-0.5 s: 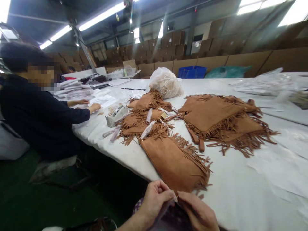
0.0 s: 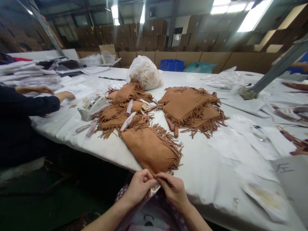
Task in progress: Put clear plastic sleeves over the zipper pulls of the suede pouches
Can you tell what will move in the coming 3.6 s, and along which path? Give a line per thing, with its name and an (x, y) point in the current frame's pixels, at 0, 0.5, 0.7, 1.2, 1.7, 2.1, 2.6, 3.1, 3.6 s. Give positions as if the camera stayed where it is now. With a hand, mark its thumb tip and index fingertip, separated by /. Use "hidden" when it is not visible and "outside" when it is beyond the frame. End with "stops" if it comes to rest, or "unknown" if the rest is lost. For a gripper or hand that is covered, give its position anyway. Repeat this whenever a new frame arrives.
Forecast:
translucent white protective sleeve: (154, 189) (154, 185) (154, 189) (155, 189) (154, 188) (156, 186) (156, 181) (154, 178) (155, 181)
left hand: (156, 181)/(151, 183) (156, 177)/(150, 179) (159, 179)/(152, 182) (159, 177)/(153, 181) (159, 176)/(153, 177) (159, 175)/(155, 176) (155, 188)/(155, 194) (153, 182)/(150, 183) (151, 185)/(152, 186)
right hand: (160, 178)/(157, 176) (163, 180)/(161, 170) (161, 181)/(161, 172) (162, 179)/(162, 170) (163, 181)/(165, 166) (156, 189)/(155, 198) (156, 184)/(154, 194) (151, 181)/(154, 188) (153, 183)/(156, 190)

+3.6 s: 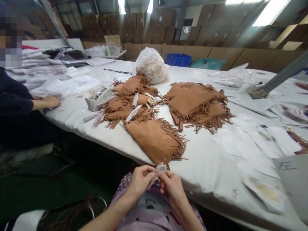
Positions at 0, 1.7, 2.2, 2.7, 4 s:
right hand: (158, 170)/(160, 177) outside outside outside (160, 174)/(164, 186)

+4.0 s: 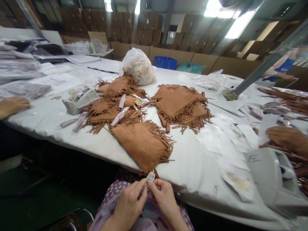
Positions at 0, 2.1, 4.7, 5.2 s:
translucent white protective sleeve: (151, 177) (166, 172) hidden hidden
left hand: (145, 188)/(148, 178) (153, 179)/(153, 180) unknown
right hand: (147, 179)/(151, 191) (164, 168)/(165, 160) unknown

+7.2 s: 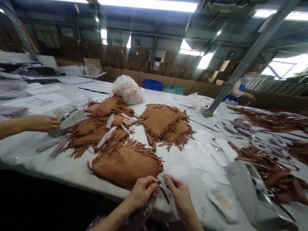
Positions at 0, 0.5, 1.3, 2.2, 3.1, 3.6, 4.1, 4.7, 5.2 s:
translucent white protective sleeve: (172, 173) (168, 177) (165, 178) (163, 180) (158, 188) (158, 186) (162, 181) (164, 181) (159, 188)
left hand: (158, 183)/(158, 188) (158, 184)/(159, 178) (156, 181)/(156, 185) (155, 181)/(154, 188) (157, 175)/(152, 188) (156, 179)/(150, 188) (151, 180)/(150, 181) (153, 185)/(152, 185) (153, 179)/(152, 193)
right hand: (164, 176)/(162, 178) (160, 179)/(157, 183) (165, 177)/(166, 182) (163, 181)/(163, 182) (158, 182)/(160, 191) (160, 182)/(156, 187) (162, 176)/(165, 184) (173, 192)/(165, 183) (160, 185)/(161, 195)

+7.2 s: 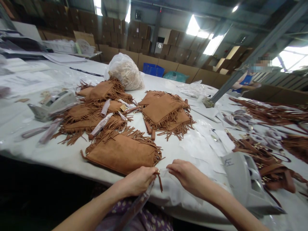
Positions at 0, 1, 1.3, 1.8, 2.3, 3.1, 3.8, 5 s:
translucent white protective sleeve: (169, 180) (177, 189) (185, 196) (179, 198) (176, 191) (172, 189) (165, 167) (166, 172)
left hand: (157, 176)/(158, 181) (152, 171)/(152, 174) (157, 173)/(156, 174) (160, 178)/(159, 177) (154, 172)/(153, 178) (157, 181)/(163, 180) (157, 174)/(159, 176) (157, 171)/(154, 176)
right hand: (172, 170)/(168, 175) (169, 170)/(167, 174) (170, 174)/(166, 169) (160, 172)/(160, 177) (169, 177)/(167, 179) (163, 174)/(161, 179) (161, 173)/(157, 178) (161, 170)/(154, 179)

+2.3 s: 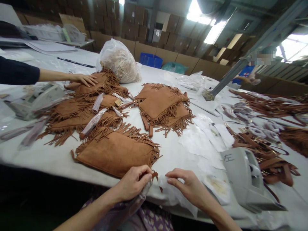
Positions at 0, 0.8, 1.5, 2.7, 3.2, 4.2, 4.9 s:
brown fringed suede pouch with wrist strap: (117, 154) (117, 154) (118, 157) (117, 154) (118, 155) (120, 158) (119, 162)
translucent white protective sleeve: (176, 194) (171, 193) (164, 167) (164, 172) (173, 198) (128, 204) (101, 227)
left hand: (152, 174)/(151, 180) (155, 184)/(161, 182) (155, 176)/(157, 177) (155, 173)/(152, 178) (140, 187)/(147, 187) (123, 206)/(117, 219) (113, 212)/(119, 201)
right hand: (168, 179)/(166, 180) (162, 176)/(159, 182) (160, 174)/(155, 179) (159, 171)/(152, 179) (151, 180)/(149, 181) (144, 180)/(148, 167) (131, 201)/(128, 197)

